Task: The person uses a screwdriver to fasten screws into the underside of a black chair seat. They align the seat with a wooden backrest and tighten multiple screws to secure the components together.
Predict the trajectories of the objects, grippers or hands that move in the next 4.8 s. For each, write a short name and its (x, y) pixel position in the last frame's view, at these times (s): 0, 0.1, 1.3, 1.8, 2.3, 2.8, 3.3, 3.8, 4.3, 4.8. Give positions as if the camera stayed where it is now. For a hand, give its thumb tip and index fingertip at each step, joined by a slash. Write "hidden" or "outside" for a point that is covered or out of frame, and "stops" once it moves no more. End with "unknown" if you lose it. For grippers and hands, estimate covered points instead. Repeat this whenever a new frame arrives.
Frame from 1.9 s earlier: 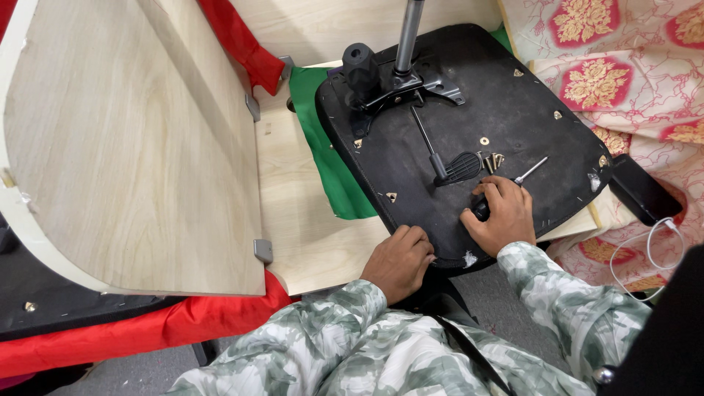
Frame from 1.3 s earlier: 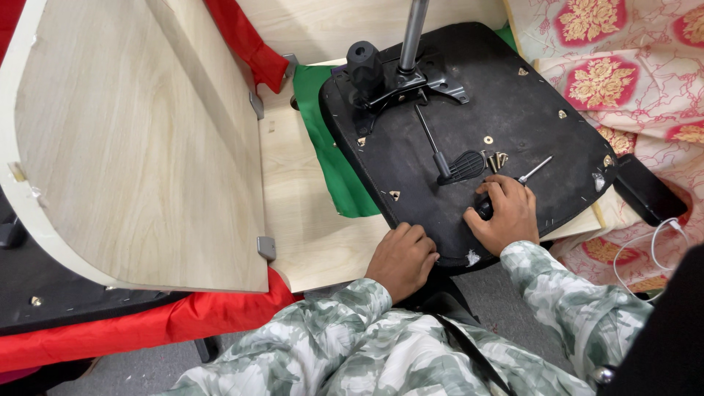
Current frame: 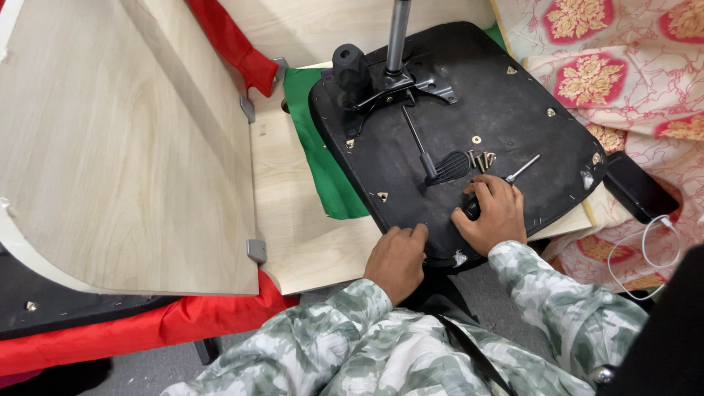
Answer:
black-handled screwdriver: (498, 185) (499, 186) (498, 187) (497, 188) (498, 183) (470, 213) (457, 224) (446, 232) (451, 215) (432, 227)
right hand: (460, 211)/(470, 194) (459, 212)/(469, 193) (455, 210)/(466, 194) (455, 211)/(466, 195) (450, 190)/(467, 188) (465, 182)/(462, 197) (439, 201)/(440, 217) (456, 202)/(434, 223) (460, 155)/(439, 190) (430, 206)/(425, 209)

